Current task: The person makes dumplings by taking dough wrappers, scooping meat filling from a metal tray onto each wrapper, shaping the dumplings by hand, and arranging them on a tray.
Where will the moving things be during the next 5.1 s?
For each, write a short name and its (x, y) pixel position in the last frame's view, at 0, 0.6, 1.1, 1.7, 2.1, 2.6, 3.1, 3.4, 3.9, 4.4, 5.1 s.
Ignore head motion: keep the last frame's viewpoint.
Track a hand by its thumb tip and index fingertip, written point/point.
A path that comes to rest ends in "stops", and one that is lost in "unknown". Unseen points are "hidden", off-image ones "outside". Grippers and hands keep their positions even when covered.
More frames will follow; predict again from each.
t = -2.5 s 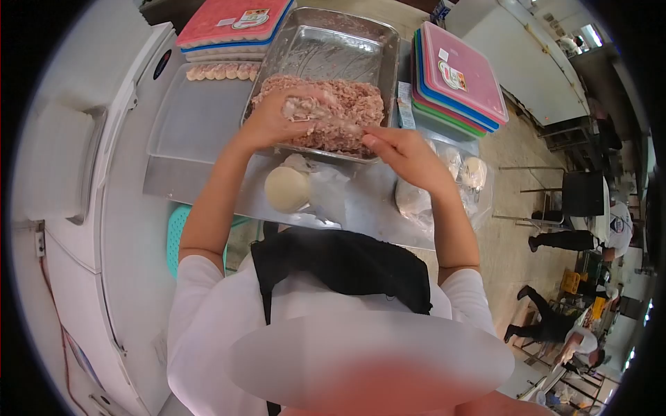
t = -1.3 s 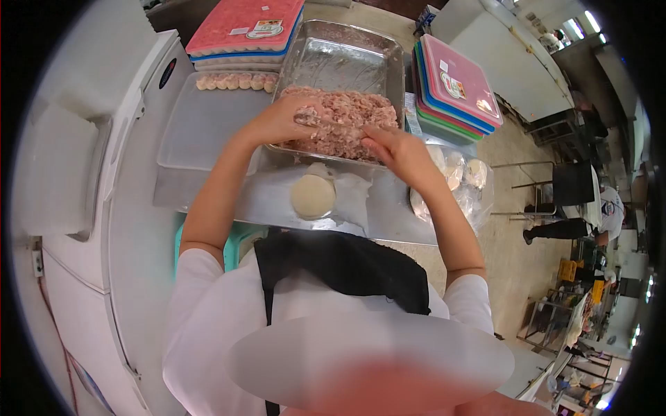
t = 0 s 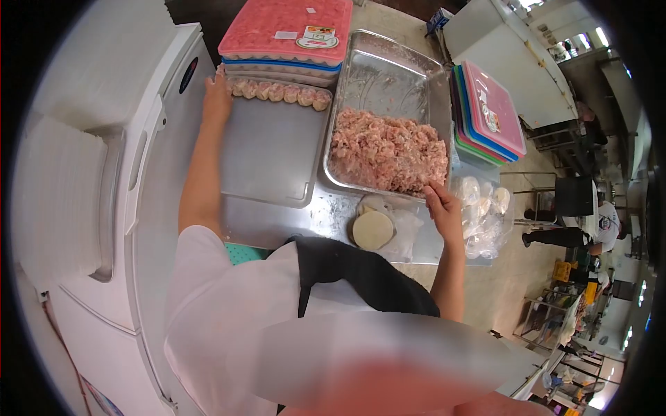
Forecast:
flat filling spatula: (427, 175) (402, 170) (387, 179) (391, 188) (383, 185) (372, 181) (373, 184) (404, 191) (414, 192) stops
stack of round dough wrappers: (373, 230) (373, 230) (379, 231) (370, 230) (381, 234) (387, 226) (382, 226) (373, 224) (361, 218) (403, 195) (416, 208)
left hand: (229, 85)/(222, 66) (272, 133)/(273, 110) (377, 249)/(385, 233) (361, 203)/(358, 193) (382, 249)/(390, 235) (389, 229)/(393, 210) (380, 234)/(391, 215) (362, 226)/(360, 205) (357, 221)/(358, 198) (386, 155)/(420, 161) (408, 167)/(439, 181)
right hand: (425, 190)/(424, 183) (430, 183)/(435, 183) (404, 195)/(411, 195) (416, 197)/(419, 202) (410, 194)/(415, 194) (394, 191)/(400, 193) (399, 195)/(402, 195) (418, 187)/(414, 176) (411, 224)/(409, 211) (406, 201)/(406, 182) (422, 204)/(427, 189)

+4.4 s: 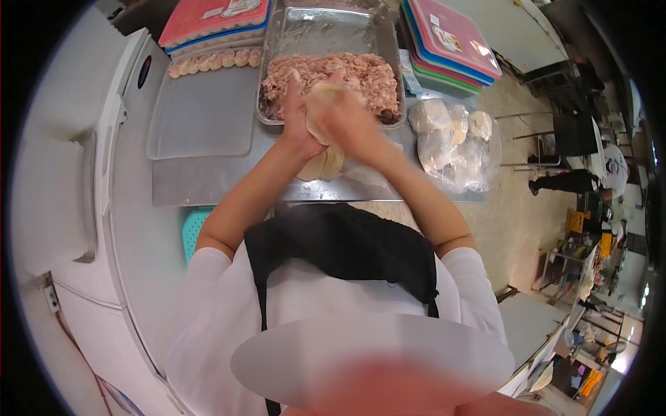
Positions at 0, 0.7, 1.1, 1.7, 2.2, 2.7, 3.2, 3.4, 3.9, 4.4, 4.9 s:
flat filling spatula: (356, 117) (356, 117) (356, 117) (353, 115) (316, 112) (347, 122) (305, 116) (333, 80) (348, 90) (359, 83) (378, 57)
stack of round dough wrappers: (324, 112) (347, 126) (370, 160) (355, 159) stops
meat dumpling in round wrapper: hidden hidden hidden hidden hidden (313, 143) (302, 139) (292, 97) (303, 84) (323, 68) (325, 56)
left hand: (289, 75)/(342, 77) (314, 79)/(367, 91) (303, 171)/(304, 152) (325, 159)/(324, 141) (311, 151)/(314, 139) (308, 145)/(314, 131) (285, 133)/(287, 124) (278, 96)/(281, 87) (272, 55)/(307, 49) (283, 54)/(322, 51) (337, 48)/(331, 35)
right hand: (325, 117)/(318, 95) (355, 121)/(356, 102) (370, 151)/(373, 138) (374, 129)/(382, 119) (338, 114)/(338, 111) (375, 123)/(378, 123) (319, 119)/(323, 118) (344, 93)/(344, 91) (380, 108)/(380, 97) (389, 105)/(384, 93) (417, 82)/(409, 82)

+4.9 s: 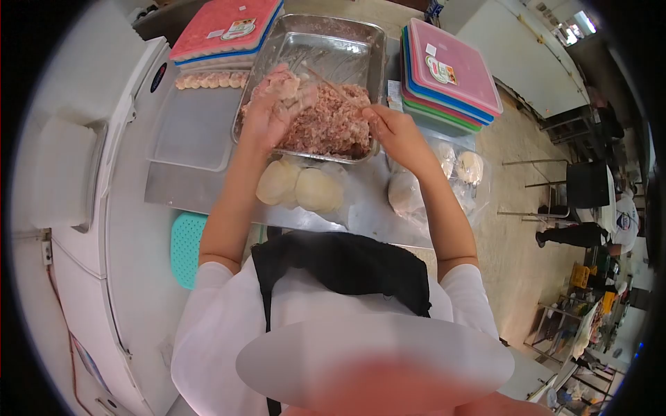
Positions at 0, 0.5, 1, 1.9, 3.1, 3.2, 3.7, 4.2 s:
flat filling spatula: (335, 88) (335, 125) (358, 123) (280, 111) (326, 138) (320, 138) (305, 151) (328, 147)
translucent plastic tray: (198, 122) (198, 122) (198, 122) (198, 122) (198, 122) (198, 122) (194, 140) (193, 144)
meat dumpling in round wrapper: (283, 87) (301, 120) (295, 109) (262, 104) (230, 104) stops
left hand: (278, 81)/(286, 67) (310, 132)/(319, 108) (313, 121)/(305, 98) (264, 119)/(266, 91) (213, 113)/(211, 90) (196, 129)/(195, 111) (178, 169)/(173, 155) (278, 187)/(273, 175)
right hand: (366, 114)/(363, 114) (363, 136)/(356, 128) (390, 133)/(387, 128) (315, 136)/(317, 124) (333, 163)/(338, 153) (335, 160)/(340, 151) (332, 158)/(337, 160) (348, 149)/(355, 148)

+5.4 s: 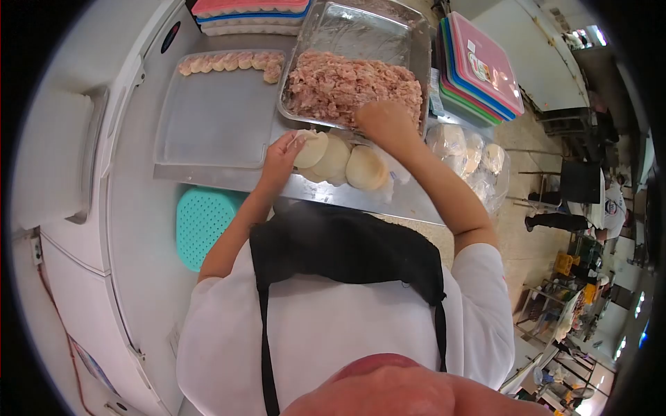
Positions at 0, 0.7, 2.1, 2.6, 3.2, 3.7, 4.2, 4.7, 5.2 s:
flat filling spatula: (346, 114) (329, 109) (370, 86) (417, 106) (405, 103) (390, 101) (327, 95) (398, 137) (374, 136)
meat dumpling in round wrapper: (309, 149) (329, 156) (335, 71) (386, 85) (358, 84) (351, 86) (282, 76) (246, 73) (256, 71)
left hand: (303, 141)/(309, 137) (330, 166)/(331, 149) (311, 42)/(337, 47) (400, 106)/(408, 78) (374, 102)/(361, 75) (364, 99)/(363, 74) (290, 95)/(294, 66) (246, 85)/(241, 61) (256, 77)/(253, 52)
right hand: (368, 122)/(370, 121) (348, 109)/(360, 112) (400, 117)/(394, 99) (443, 126)/(432, 115) (434, 120)/(429, 112) (426, 125)/(420, 113) (364, 116)/(361, 101) (399, 160)/(397, 152) (386, 158)/(387, 147)

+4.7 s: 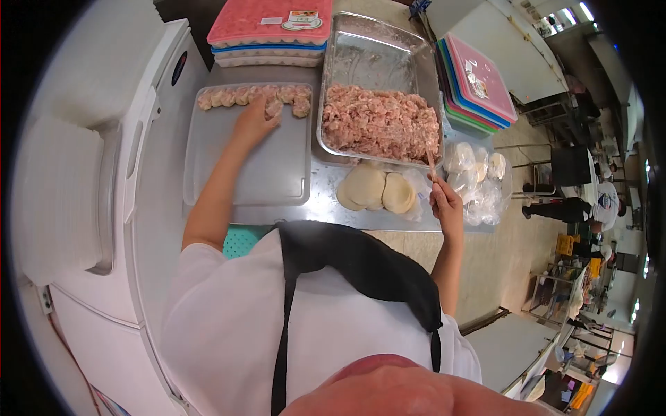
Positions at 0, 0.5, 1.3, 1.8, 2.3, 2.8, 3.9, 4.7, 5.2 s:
flat filling spatula: (431, 164) (408, 165) (393, 148) (408, 158) (360, 143) (372, 142) (365, 125) (358, 141) (376, 145)
meat dumpling in round wrapper: hidden hidden (377, 187) (363, 190) (329, 181) (283, 165) (294, 171) (307, 170) (324, 145)
left hand: (277, 120)/(268, 95) (287, 112)/(281, 86) (378, 195)/(375, 183) (355, 178)/(355, 174) (322, 170)/(325, 163) (277, 156)/(278, 146) (291, 162)/(289, 151) (305, 163)/(304, 152) (319, 140)/(318, 129)
right hand: (434, 185)/(430, 177) (421, 184)/(419, 174) (410, 156)/(410, 156) (428, 164)/(427, 165) (380, 149)/(380, 147) (396, 147)/(399, 147) (397, 132)/(399, 133) (378, 143)/(379, 143) (396, 151)/(392, 158)

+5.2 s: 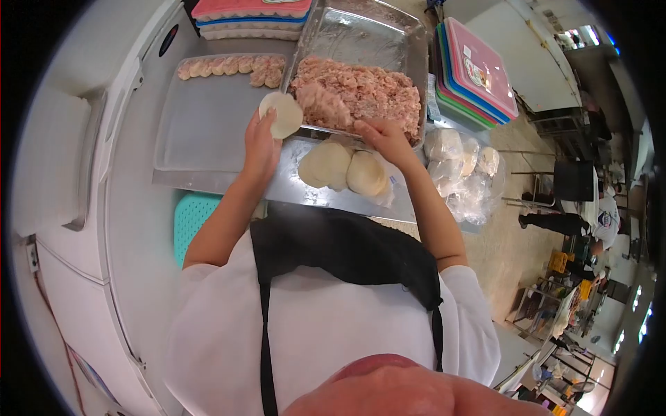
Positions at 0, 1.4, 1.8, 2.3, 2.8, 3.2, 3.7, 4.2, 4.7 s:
flat filling spatula: (338, 118) (369, 102) (388, 79) (370, 108) (398, 119) (379, 101) (377, 97) (396, 121) (330, 111)
meat dumpling in round wrapper: (280, 114) (337, 77) (349, 74) (352, 98) (348, 87) (348, 85) (306, 70) (240, 77) (246, 73)
left hand: (273, 108)/(277, 98) (305, 48)/(339, 56) (342, 66)/(347, 48) (352, 115)/(358, 93) (359, 107)/(362, 70) (350, 107)/(358, 82) (321, 84)/(315, 62) (244, 85)/(234, 66) (272, 98)/(270, 80)
right hand: (358, 124)/(357, 133) (401, 128)/(398, 114) (416, 113)/(411, 107) (399, 129)/(394, 118) (426, 139)/(422, 129) (416, 130)/(416, 115) (398, 123)/(397, 113) (405, 132)/(397, 129) (361, 117)/(368, 120)

